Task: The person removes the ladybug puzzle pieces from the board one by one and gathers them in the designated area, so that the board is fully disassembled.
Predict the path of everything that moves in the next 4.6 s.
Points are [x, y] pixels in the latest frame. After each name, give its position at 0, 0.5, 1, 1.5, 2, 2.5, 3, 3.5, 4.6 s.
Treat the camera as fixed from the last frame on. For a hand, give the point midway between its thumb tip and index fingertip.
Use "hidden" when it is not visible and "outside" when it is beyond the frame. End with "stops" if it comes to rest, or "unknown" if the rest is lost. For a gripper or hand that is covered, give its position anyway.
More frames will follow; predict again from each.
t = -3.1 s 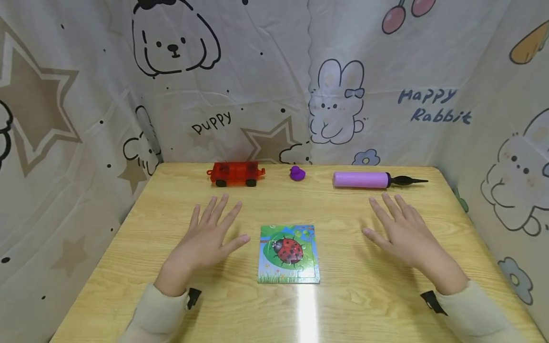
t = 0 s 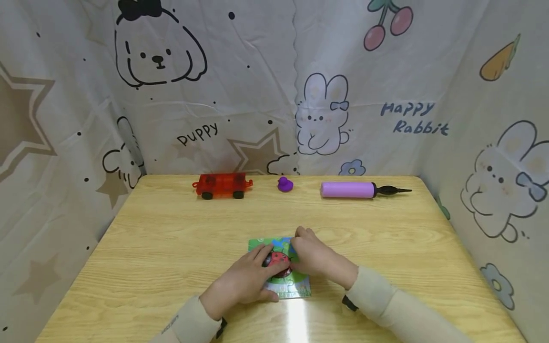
blue and green corner puzzle piece: [290, 248] [292, 247] [291, 246] [290, 244] [346, 234] [388, 240] stops
right hand: [291, 255] [293, 251] [291, 249] [289, 243] [341, 230] [379, 235] [379, 234] [379, 238] [326, 229]

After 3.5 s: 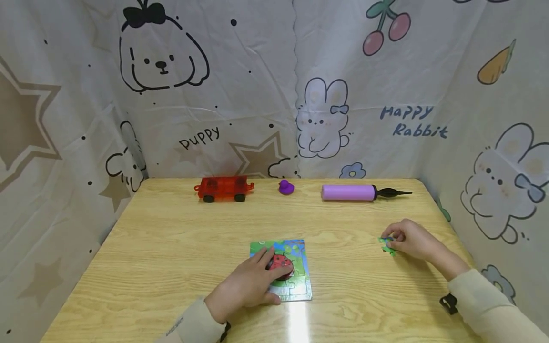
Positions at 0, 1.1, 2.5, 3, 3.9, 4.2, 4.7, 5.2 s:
blue, green and red edge puzzle piece: [279, 251] [279, 251] [276, 250] [276, 249] [276, 249] [277, 250] [313, 237] [350, 244]
left hand: [287, 282] [283, 285] [279, 289] stops
right hand: [380, 240] [328, 232] [282, 256] [281, 252] [279, 250] [283, 250] [311, 234] [347, 239]

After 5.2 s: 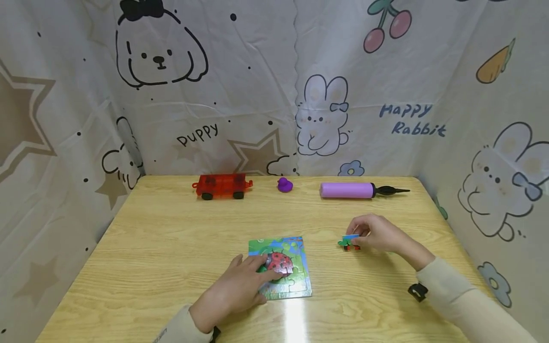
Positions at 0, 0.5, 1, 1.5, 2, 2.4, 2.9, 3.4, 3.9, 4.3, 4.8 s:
green corner puzzle piece with ladybug head: [259, 250] [259, 250] [259, 250] [259, 250] [259, 250] [259, 250] [258, 251] [258, 250] [258, 250] [283, 239] [315, 240]
right hand: [346, 237] [347, 237] [348, 239] [331, 230] [281, 248] [267, 252] [263, 253] [263, 251] [258, 246] [280, 233] [312, 234]

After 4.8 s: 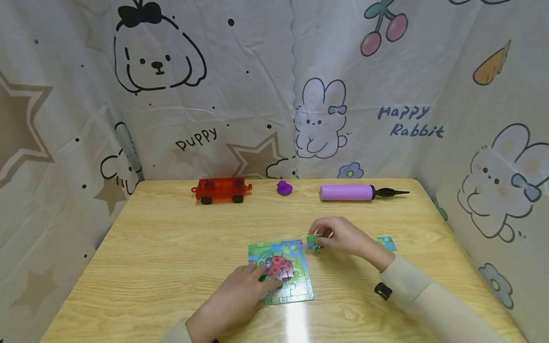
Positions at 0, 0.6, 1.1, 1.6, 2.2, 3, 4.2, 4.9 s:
red and light green edge puzzle piece: [296, 269] [296, 269] [296, 269] [296, 269] [296, 269] [296, 269] [292, 270] [309, 268]
left hand: [275, 288] [274, 289] [274, 289] [274, 291] [276, 290] [282, 291] [289, 298] [288, 296]
right hand: [312, 237] [321, 244] [319, 245] [320, 247] [301, 248] [292, 270] [293, 267] [308, 266]

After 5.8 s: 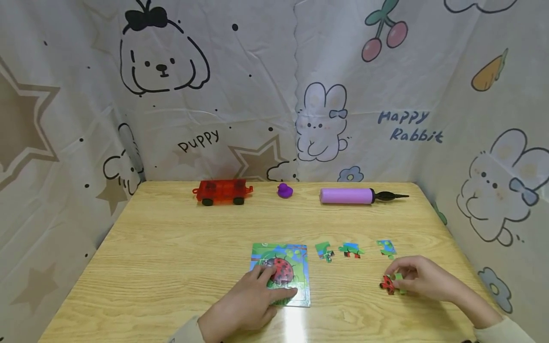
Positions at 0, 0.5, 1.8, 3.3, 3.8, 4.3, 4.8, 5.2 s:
red black-spotted puzzle piece: [280, 274] [280, 274] [280, 274] [278, 269] [279, 266] [280, 264] [282, 267] [306, 260]
left hand: [287, 297] [287, 297] [284, 288] [270, 280] stops
right hand: [384, 277] [387, 273] [371, 262] [276, 268] [276, 266] [276, 265] [282, 261] [304, 252]

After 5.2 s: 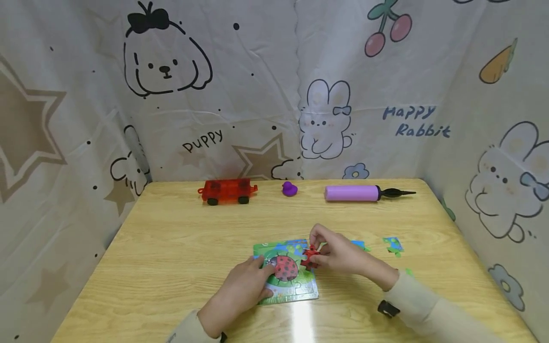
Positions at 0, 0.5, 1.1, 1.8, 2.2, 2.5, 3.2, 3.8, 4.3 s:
red black-spotted puzzle piece: [311, 258] [361, 269] [367, 275] [365, 274] stops
left hand: [274, 279] [274, 279] [274, 279] [274, 279] [274, 276] [278, 279] [290, 311] stops
right hand: [309, 250] [354, 258] [359, 268] [358, 269] [355, 266] [339, 258] [283, 262] [264, 268] [265, 267]

